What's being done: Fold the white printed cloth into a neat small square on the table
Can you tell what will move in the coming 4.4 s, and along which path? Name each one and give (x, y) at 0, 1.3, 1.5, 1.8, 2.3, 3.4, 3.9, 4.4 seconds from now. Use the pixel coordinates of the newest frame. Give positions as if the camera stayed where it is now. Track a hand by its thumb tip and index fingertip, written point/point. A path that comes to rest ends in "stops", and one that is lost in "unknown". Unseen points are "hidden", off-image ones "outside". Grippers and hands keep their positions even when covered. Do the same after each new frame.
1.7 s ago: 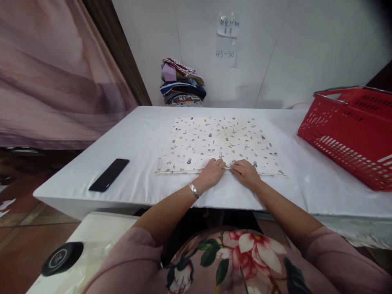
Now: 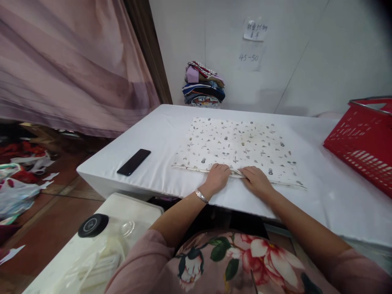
left hand: (228, 174)/(229, 175) (199, 173)/(202, 174) (199, 174)/(203, 173) (200, 173)/(201, 171) (200, 168)/(202, 170) (199, 166)/(202, 165) (196, 173)/(201, 171) (195, 171)/(201, 170)
right hand: (243, 177)/(237, 172) (234, 176)/(230, 175) (233, 176)/(229, 174) (228, 176)/(222, 173) stops

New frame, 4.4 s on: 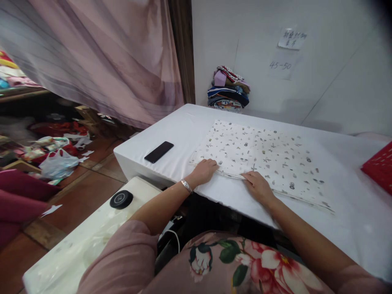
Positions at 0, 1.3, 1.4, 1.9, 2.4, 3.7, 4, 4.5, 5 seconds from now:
white printed cloth: (258, 158) (255, 158) (255, 158) (257, 156) (253, 155) (248, 151) (247, 151) stops
left hand: (213, 169)/(218, 169) (207, 170)/(209, 170) (204, 169)/(206, 169) (191, 166)/(195, 164) (204, 167)/(209, 165) (212, 169)/(211, 169) (212, 168)/(211, 168) (250, 185)/(254, 182) (286, 192)/(290, 195)
right hand: (246, 179)/(240, 176) (218, 173)/(214, 170) (218, 174)/(214, 171) (217, 175)/(212, 173) (212, 172)/(211, 172) (335, 203)/(332, 212) (326, 202)/(332, 212) (326, 204)/(328, 209) (330, 200)/(333, 201)

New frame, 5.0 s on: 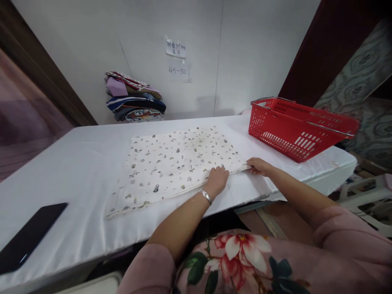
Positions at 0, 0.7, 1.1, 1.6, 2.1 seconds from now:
left hand: (223, 176)/(226, 177) (226, 176)/(227, 175) (226, 178)/(229, 175) (224, 179)/(227, 178) (202, 185)/(205, 185)
right hand: (245, 165)/(247, 164) (249, 162)/(245, 154) (245, 172)/(236, 163) (233, 177)/(228, 178) (235, 179)/(230, 179)

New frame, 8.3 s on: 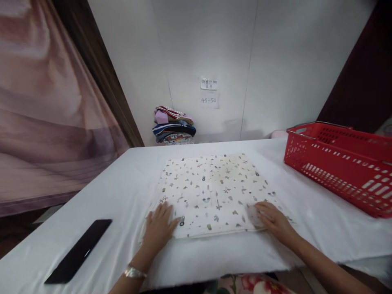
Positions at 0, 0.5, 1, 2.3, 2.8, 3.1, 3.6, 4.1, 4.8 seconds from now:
left hand: (176, 219)/(173, 208) (162, 221)/(157, 211) (152, 223)/(147, 218) (153, 221)/(151, 224) (156, 222)/(156, 222) (150, 214)/(152, 221) (159, 195)/(158, 203) (161, 191)/(161, 193) (159, 191)/(158, 193)
right hand: (259, 215)/(253, 209) (271, 207)/(267, 197) unknown

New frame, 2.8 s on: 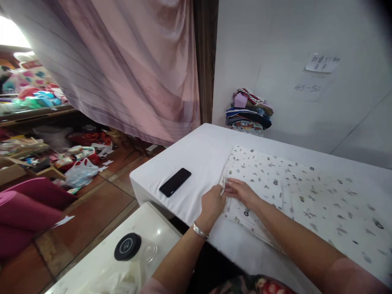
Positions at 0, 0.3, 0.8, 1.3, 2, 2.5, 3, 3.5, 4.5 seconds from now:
white printed cloth: (295, 203) (292, 200) (292, 201) (292, 202) (291, 201) (290, 201) (289, 201) (286, 202) (283, 201)
left hand: (223, 193)/(221, 192) (218, 183)/(216, 188) (226, 171)/(222, 176) (227, 168)/(225, 169) (225, 168)/(222, 168) (227, 164)/(224, 166) (230, 161)/(228, 162) (229, 158)/(227, 158) (228, 159)/(228, 157)
right hand: (228, 182)/(226, 179) (235, 185)/(232, 179) (245, 189)/(245, 182) (245, 189)/(244, 182) (245, 189)/(244, 182) (247, 174)/(250, 168) (247, 176)/(251, 170) (248, 175)/(249, 170) (233, 161)/(234, 156)

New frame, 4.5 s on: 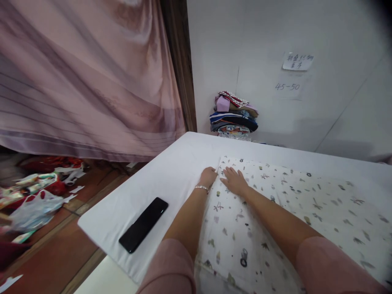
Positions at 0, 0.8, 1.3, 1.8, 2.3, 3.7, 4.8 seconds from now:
white printed cloth: (287, 225) (287, 225) (286, 232) (295, 233) (301, 239) (305, 234) (304, 232)
left hand: (215, 175)/(215, 173) (218, 173)/(216, 173) (219, 172)/(216, 173) (218, 181)/(213, 178) (213, 198)/(208, 200) (216, 183)/(215, 185) (214, 184)/(213, 182)
right hand: (221, 178)/(223, 170) (236, 171)/(239, 166) (244, 185)/(247, 176) (243, 229)/(243, 208) (237, 264)/(235, 233) (239, 281)/(231, 251) (240, 282)/(232, 253)

